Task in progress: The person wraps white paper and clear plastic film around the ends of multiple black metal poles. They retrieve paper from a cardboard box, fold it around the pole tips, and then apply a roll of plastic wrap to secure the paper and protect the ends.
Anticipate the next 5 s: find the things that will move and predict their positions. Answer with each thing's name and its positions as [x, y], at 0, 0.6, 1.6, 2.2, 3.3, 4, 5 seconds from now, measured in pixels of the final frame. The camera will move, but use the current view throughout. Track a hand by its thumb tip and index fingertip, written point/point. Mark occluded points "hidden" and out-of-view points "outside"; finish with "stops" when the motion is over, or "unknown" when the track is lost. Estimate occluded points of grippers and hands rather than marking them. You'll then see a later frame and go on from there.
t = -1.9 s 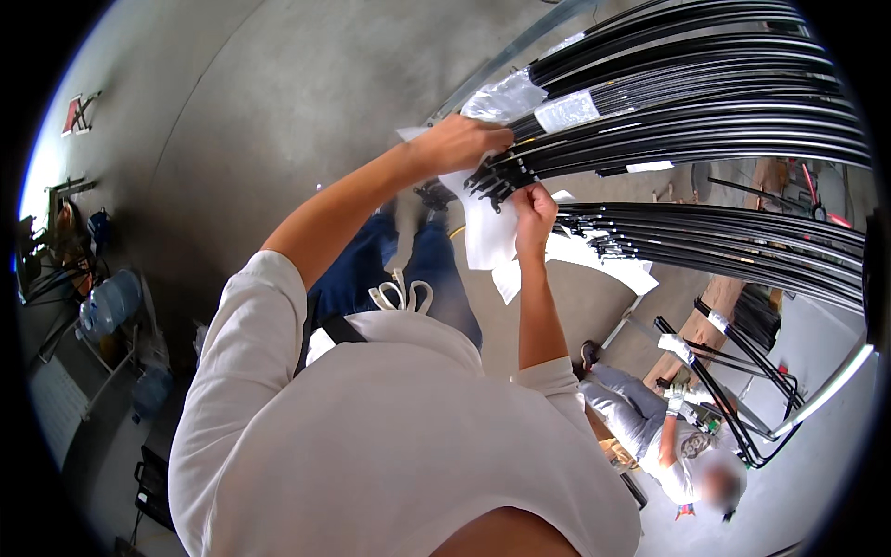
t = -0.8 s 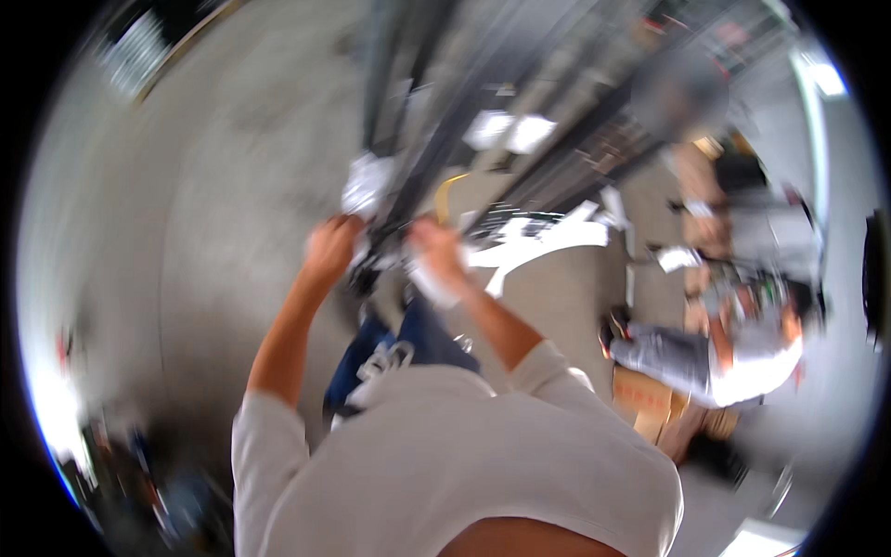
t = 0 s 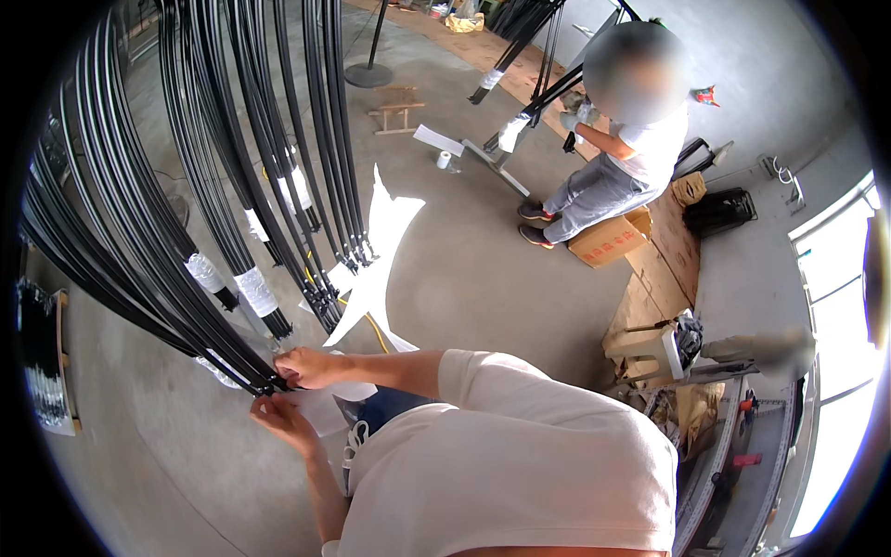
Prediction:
white foam wrapping sheet: [323, 407] [319, 408] hidden [330, 374] hidden hidden [344, 383]
bundle of black metal poles: [139, 258] [128, 258] [121, 280] [143, 284] [443, 115] [284, 182] [149, 248]
left hand: [274, 397]/[265, 397] [289, 395]/[253, 392] [286, 402]/[275, 379] unknown
right hand: [292, 382]/[287, 375] [291, 390]/[289, 385] [617, 342]/[633, 330] [304, 419]/[292, 422] [503, 244]/[504, 250] [422, 304]/[414, 308] [323, 361]/[321, 350]

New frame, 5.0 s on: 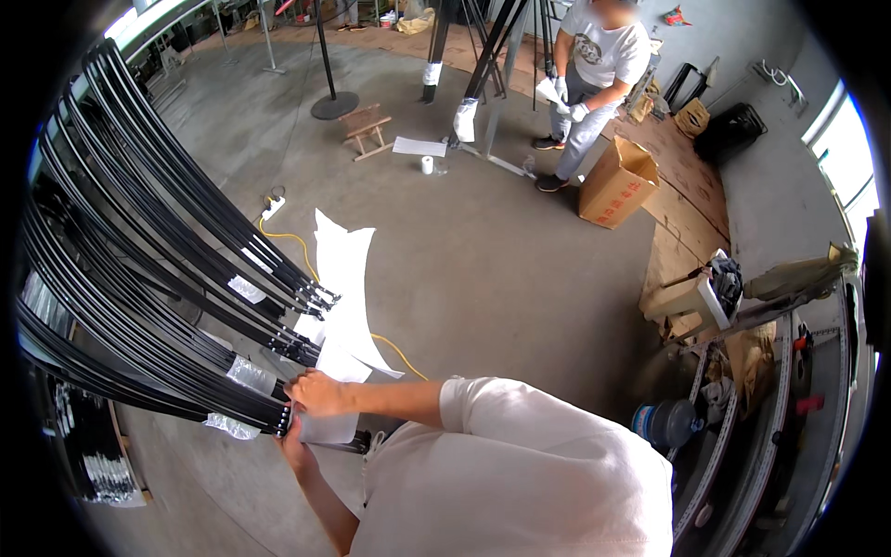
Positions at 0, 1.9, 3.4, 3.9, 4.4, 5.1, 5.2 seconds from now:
bundle of black metal poles: [139, 351] [239, 375] [240, 379] [234, 382] stops
left hand: [294, 420]/[288, 409] [316, 411]/[305, 396] [285, 439]/[274, 437] [309, 433]/[308, 449] [307, 436]/[301, 425] [295, 416]/[303, 405] [296, 414]/[301, 405]
right hand: [301, 408]/[298, 399] [325, 398]/[329, 393] [323, 427]/[305, 416] [315, 429]/[302, 421] [318, 418]/[305, 415] [311, 423]/[297, 414] [312, 423]/[299, 414]

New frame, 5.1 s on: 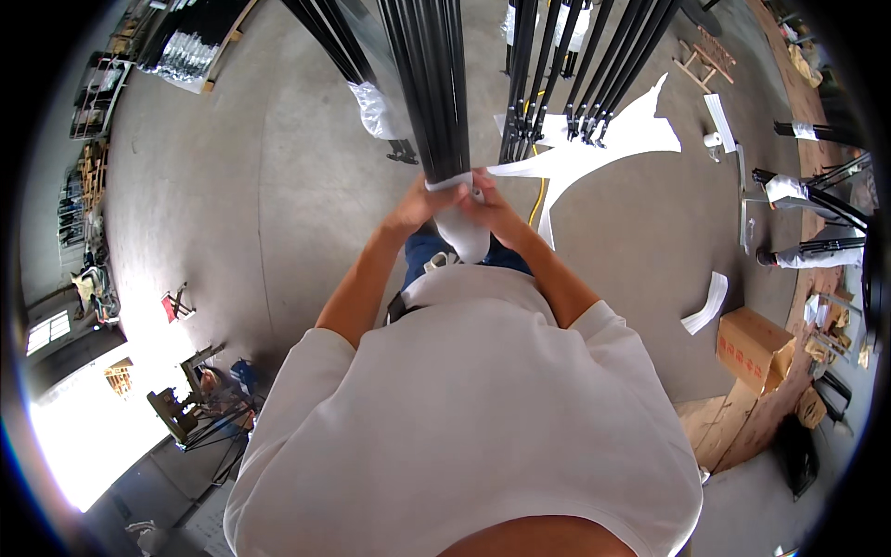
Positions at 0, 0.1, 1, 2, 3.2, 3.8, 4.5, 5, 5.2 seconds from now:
white foam wrapping sheet: [459, 220] [460, 222] [453, 224] [432, 216] [460, 194] [500, 158] [481, 173] [496, 170] [505, 168]
bundle of black metal poles: [432, 86] [434, 90] [350, 51] [352, 55] [429, 63] [433, 85] [423, 81] [424, 88] [429, 87]
left hand: [468, 186]/[481, 183] [469, 184]/[479, 181] [455, 195]/[455, 184] [408, 161]/[444, 162] [449, 182]/[461, 158] [462, 175]/[463, 164] [463, 190]/[465, 167] [455, 197]/[460, 178] [456, 198]/[461, 179]
right hand: [461, 199]/[455, 174] [461, 199]/[455, 174] [465, 224]/[464, 201] [469, 211]/[463, 188] [513, 146]/[491, 147] [506, 161]/[495, 149] [481, 187]/[484, 176] [480, 186]/[477, 182] [484, 186]/[482, 189]

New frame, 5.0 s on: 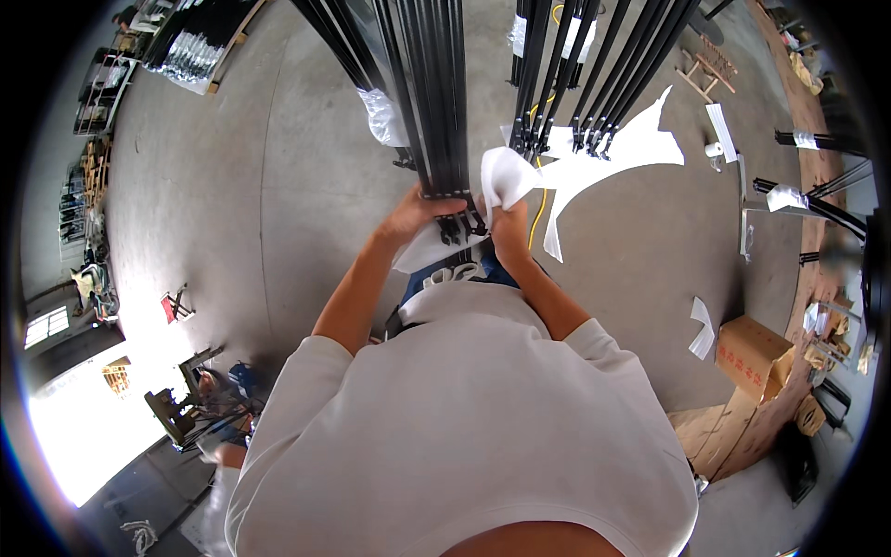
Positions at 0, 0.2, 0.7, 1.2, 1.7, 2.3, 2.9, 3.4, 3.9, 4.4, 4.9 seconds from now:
white foam wrapping sheet: [501, 181] [511, 179] [504, 174] [509, 160] [499, 188] [410, 176] [402, 202] [454, 193] [453, 190] [443, 212] [462, 203]
bundle of black metal poles: [432, 97] [436, 97] [433, 93] [439, 96] [450, 105] [450, 111] [448, 118] [442, 104] [436, 111] [425, 114] [446, 112]
left hand: [461, 208]/[466, 188] [462, 209]/[467, 190] [463, 219]/[470, 194] [440, 231]/[448, 202] [451, 228]/[459, 203] [442, 233]/[454, 211] [396, 211]/[374, 166] [477, 215]/[472, 211] [457, 225]/[461, 197] [454, 216]/[470, 182] [475, 191]/[483, 183]
right hand: [485, 197]/[482, 193] [489, 196]/[488, 199] [492, 190]/[486, 180] [498, 193]/[489, 172] [493, 234]/[498, 209] [492, 201]/[467, 192] [478, 205]/[456, 192] [468, 212]/[454, 206] [474, 190]/[467, 187] [455, 189]/[446, 187] [468, 244]/[453, 244]

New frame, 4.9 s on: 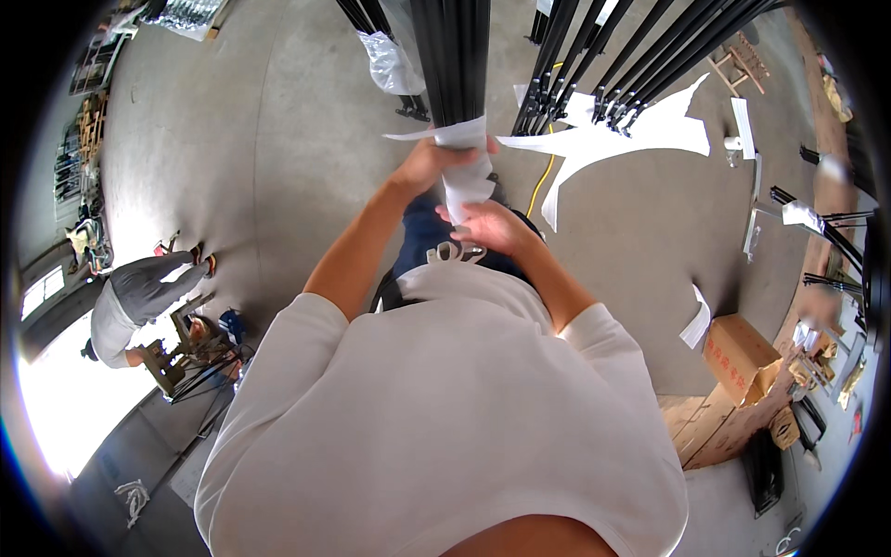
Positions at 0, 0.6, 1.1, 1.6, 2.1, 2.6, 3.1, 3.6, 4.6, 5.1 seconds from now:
white foam wrapping sheet: [464, 164] [470, 154] [454, 148] [471, 150] [467, 150] [489, 121] [486, 105] [483, 114] [472, 146] [479, 132]
bundle of black metal poles: [454, 64] [458, 60] [435, 24] outside outside outside outside outside outside outside
roll of clear plastic film: hidden hidden hidden hidden hidden [653, 59] [548, 118] [553, 132] [539, 177] hidden
left hand: [479, 154]/[489, 146] [484, 156]/[493, 146] [455, 158]/[466, 150] [480, 159]/[495, 144] [477, 152]/[491, 148] [508, 147]/[514, 137] [503, 134]/[505, 114] [499, 146]/[498, 121] [495, 171]/[499, 146] [496, 164]/[495, 130]
right hand: [466, 208]/[450, 206] [512, 179]/[501, 179] [472, 203]/[480, 163] [495, 164]/[500, 165] unknown

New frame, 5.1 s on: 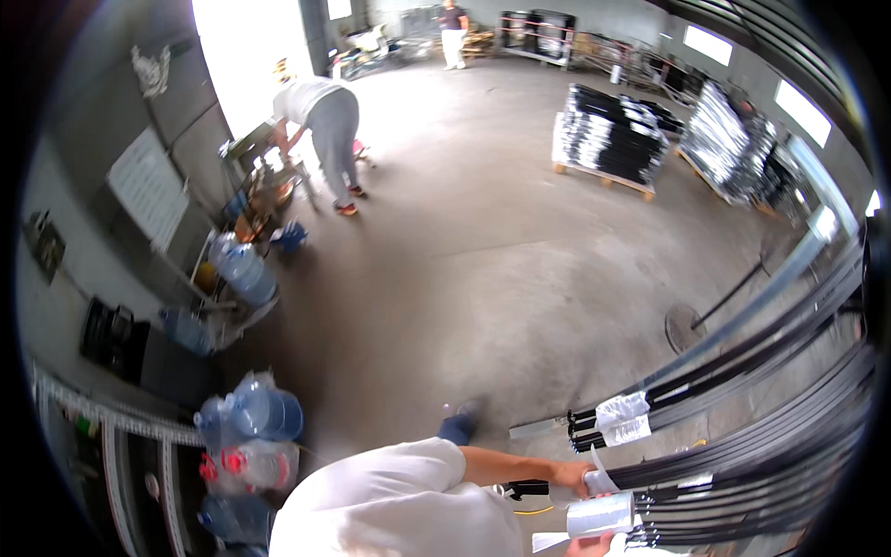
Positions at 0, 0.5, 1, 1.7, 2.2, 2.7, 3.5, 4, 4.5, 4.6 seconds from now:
white foam wrapping sheet: [596, 480] [607, 482] [607, 483] [610, 483] [597, 477] [582, 471] [573, 471] [587, 465] [599, 458] [599, 459]
bundle of black metal poles: [752, 439] [754, 441] [752, 438] [751, 436] [732, 411] [685, 455] [654, 456] [650, 453] [661, 447] [661, 447]
roll of clear plastic film: hidden hidden hidden hidden [586, 463] [582, 536] [555, 510] [555, 496] [557, 485] [558, 483]
left hand: [581, 501]/[599, 488] [593, 504]/[611, 490] [591, 505]/[612, 492] [595, 503]/[616, 490] [625, 480]/[609, 436] [573, 485]/[590, 478] [576, 462]/[592, 456] [563, 473]/[573, 466] [570, 462]/[571, 459] [573, 457]/[575, 454]

